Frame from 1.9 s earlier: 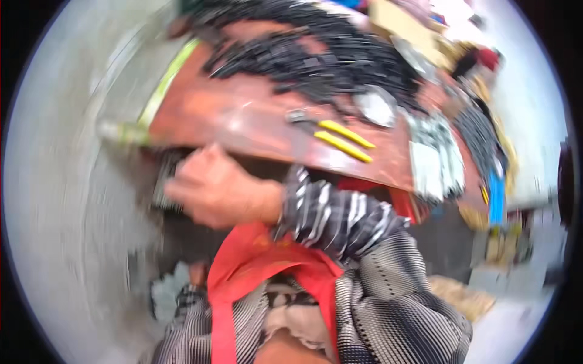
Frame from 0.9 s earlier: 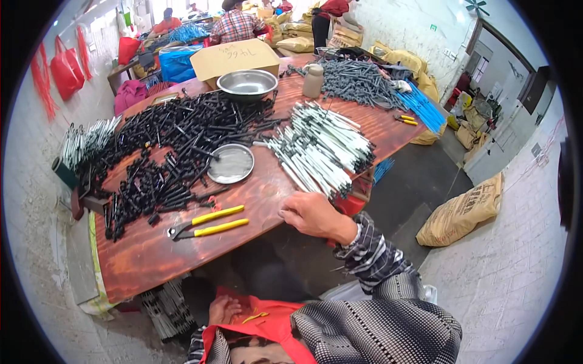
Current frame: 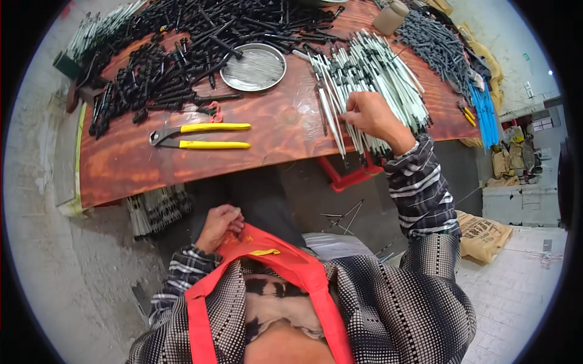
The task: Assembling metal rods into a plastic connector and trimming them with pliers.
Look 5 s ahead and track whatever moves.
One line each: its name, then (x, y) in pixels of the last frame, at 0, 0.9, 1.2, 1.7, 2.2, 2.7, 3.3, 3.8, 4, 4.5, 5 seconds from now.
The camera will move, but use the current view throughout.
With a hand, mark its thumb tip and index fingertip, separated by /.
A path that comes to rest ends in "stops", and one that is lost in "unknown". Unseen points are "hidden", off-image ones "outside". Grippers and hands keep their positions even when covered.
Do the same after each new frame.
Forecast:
white folding umbrella rib: (335, 114) (361, 62) (298, 119) (204, 159) (167, 169) (134, 189) (164, 232) (176, 216) (175, 218) (176, 209) hidden
white folding umbrella rib: hidden hidden hidden hidden hidden hidden (341, 83) (333, 94) (335, 101) (317, 141) hidden
left hand: (236, 210)/(239, 214) (210, 207)/(213, 209) (174, 187)/(187, 189) (176, 162)/(188, 144) (96, 155)/(125, 157) (74, 269)/(103, 286) (168, 225)/(182, 209) (178, 203)/(192, 190) (176, 200)/(189, 189) (182, 194)/(193, 186) (166, 201)/(162, 185)
right hand: (346, 114)/(352, 111) (373, 68)/(368, 72) (353, 146)/(337, 145) (245, 175)/(240, 167) (208, 195)/(209, 191) (225, 199)/(215, 181) (346, 87)/(357, 87) (353, 92)/(350, 84) (354, 100)/(350, 93) (326, 144)/(319, 141) (202, 194)/(201, 190)

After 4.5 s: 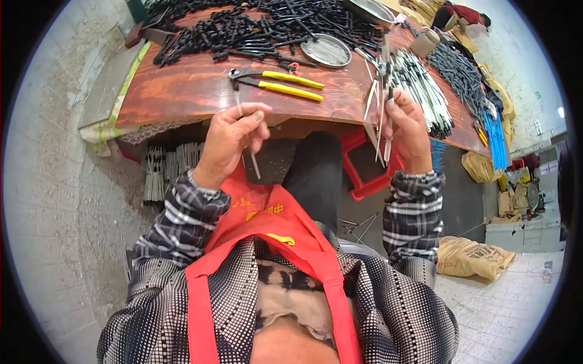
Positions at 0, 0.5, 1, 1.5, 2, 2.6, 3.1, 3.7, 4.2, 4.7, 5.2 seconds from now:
bunch of white umbrella ribs with black tips: hidden (247, 121) (199, 80) (135, 126) (125, 141) (111, 143) (115, 145) (117, 140) (275, 85) (305, 124) (292, 110)
left hand: (258, 114)/(269, 112) (249, 105)/(248, 94) (164, 110)/(169, 108) (123, 152)/(127, 148) (103, 166)/(107, 161) (97, 159)/(100, 153) (98, 164)/(100, 158) (103, 156)/(106, 148) (233, 105)/(237, 97) (340, 101)/(349, 93) (289, 94)/(297, 91)
right hand: (389, 102)/(384, 101) (275, 122)/(272, 122) (251, 135)/(257, 128) (159, 107)/(152, 104) (148, 114)/(140, 113) (122, 119)/(117, 121) (130, 115)/(126, 117) (130, 119)/(125, 117) (239, 143)/(241, 144) (286, 147)/(284, 144) (382, 83)/(383, 84)

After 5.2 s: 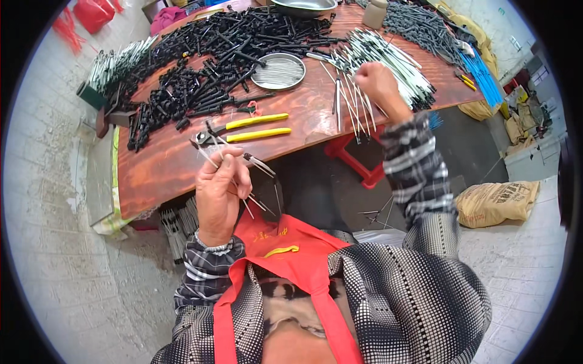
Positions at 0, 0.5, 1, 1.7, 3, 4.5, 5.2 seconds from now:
bunch of white umbrella ribs with black tips: (237, 171) (222, 157) (226, 163) (248, 167) (233, 170) (242, 144) (165, 153)
white folding umbrella rib: hidden (369, 41) (369, 20) (260, 189) hidden hidden hidden
white folding umbrella rib: (338, 102) (338, 102) (338, 102) (338, 102) (421, 87) (261, 136) hidden
white folding umbrella rib: (357, 109) (357, 109) (357, 109) (357, 109) (357, 109) (357, 109) (365, 99)
left hand: (227, 155)/(238, 145) (215, 150)/(227, 142) (221, 141)/(232, 136) (230, 143)/(241, 128) (219, 132)/(236, 123) (246, 120)/(257, 100) (114, 123)/(118, 100)
right hand: (356, 78)/(359, 77) (371, 51)/(371, 52) (400, 31)/(391, 16) (254, 154)/(244, 155) (415, 108)/(405, 110) (264, 129)/(260, 134) (359, 81)/(367, 81)

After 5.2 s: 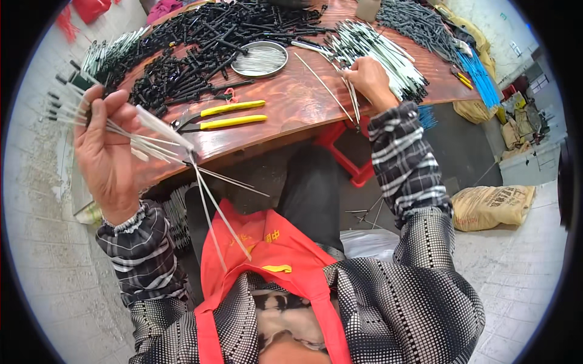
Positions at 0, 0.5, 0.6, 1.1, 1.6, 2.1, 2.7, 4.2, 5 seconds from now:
bunch of white umbrella ribs with black tips: (137, 136) (151, 150) (148, 144) (199, 149) (194, 145) (143, 159) (135, 161) (163, 119) (148, 157)
white folding umbrella rib: (350, 91) (357, 53) (364, 43) (221, 132) hidden hidden hidden hidden hidden
white folding umbrella rib: hidden hidden hidden hidden hidden (338, 59) (357, 40) (223, 80) (184, 164)
left hand: (89, 105)/(96, 83) (119, 130)/(126, 101) (118, 115)/(126, 88) (194, 90)/(208, 70) (170, 101)/(187, 63) (98, 149)/(108, 104) (100, 127)/(109, 92) (151, 56)/(152, 48) (131, 106)/(141, 94)
right hand: (344, 72)/(353, 73) (353, 49)/(355, 55) (366, 40)/(362, 46) (252, 85)/(240, 92) (206, 102)/(199, 120) (351, 62)/(354, 59) (358, 41)/(355, 42) (263, 130)/(256, 105) (209, 101)/(208, 89)

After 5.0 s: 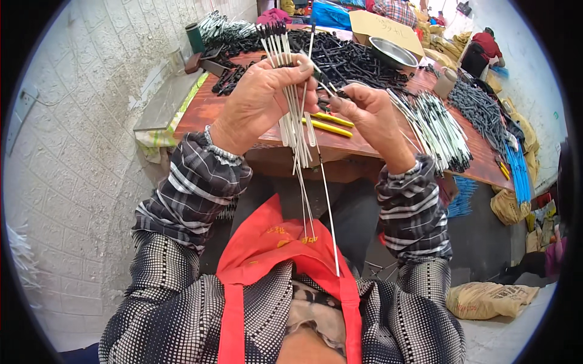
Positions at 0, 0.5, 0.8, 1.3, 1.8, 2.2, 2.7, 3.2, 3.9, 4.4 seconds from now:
bunch of white umbrella ribs with black tips: (291, 105) (256, 120) (281, 109) (290, 97) (288, 99) (281, 84) (260, 105) (262, 179) (316, 126) (312, 126)
white folding umbrella rib: (314, 123) (288, 141) hidden hidden hidden hidden hidden hidden hidden hidden
white folding umbrella rib: (332, 91) (392, 90) (333, 94) (313, 92) hidden hidden hidden hidden hidden hidden
left hand: (305, 68)/(312, 66) (269, 84)/(282, 81) (298, 70)/(310, 68) (304, 62)/(307, 48) (282, 42)/(305, 31) (277, 22)/(305, 5) (270, 141)/(337, 89) (296, 187)/(306, 176) (321, 118)/(330, 116) (319, 117)/(328, 115)
right hand: (335, 100)/(334, 93) (400, 62)/(380, 76) (338, 81)/(328, 98) (316, 72)/(312, 88) (294, 121)/(304, 107) (269, 162)/(280, 134) (288, 167)/(305, 152) (285, 228)/(291, 221) (432, 131)/(432, 131) (432, 126)/(433, 129)

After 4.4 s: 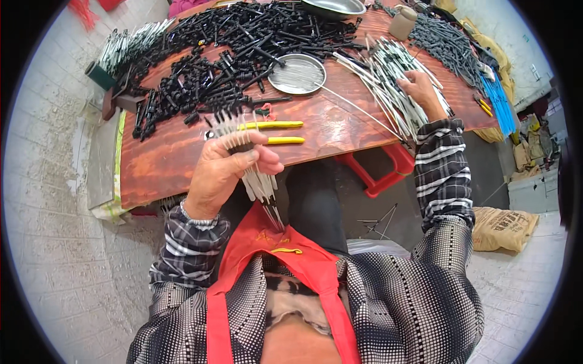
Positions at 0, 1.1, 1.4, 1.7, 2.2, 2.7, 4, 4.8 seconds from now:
bunch of white umbrella ribs with black tips: (251, 166) (248, 163) (248, 161) (236, 168) (226, 191) (213, 167) (213, 201) (230, 172)
white folding umbrella rib: (401, 86) (396, 88) (287, 128) (264, 143) (268, 159) (265, 165) hidden hidden
thin white tie strip: (360, 110) (360, 110) (360, 110) (360, 110) (360, 110) (360, 110) (360, 110) (310, 97)
left hand: (256, 152)/(266, 139) (249, 134)/(260, 123) (239, 127)/(254, 112) (228, 141)/(244, 121) (218, 153)/(238, 124) (204, 191)/(224, 139) (234, 241)/(253, 229) (236, 160)/(245, 144)
right hand: (401, 81)/(403, 82) (424, 95)/(409, 96) (307, 144)/(302, 153) (279, 154)/(277, 164) (275, 172)/(278, 160) (274, 188)/(267, 171) (329, 154)/(329, 153) (311, 99)/(312, 99)

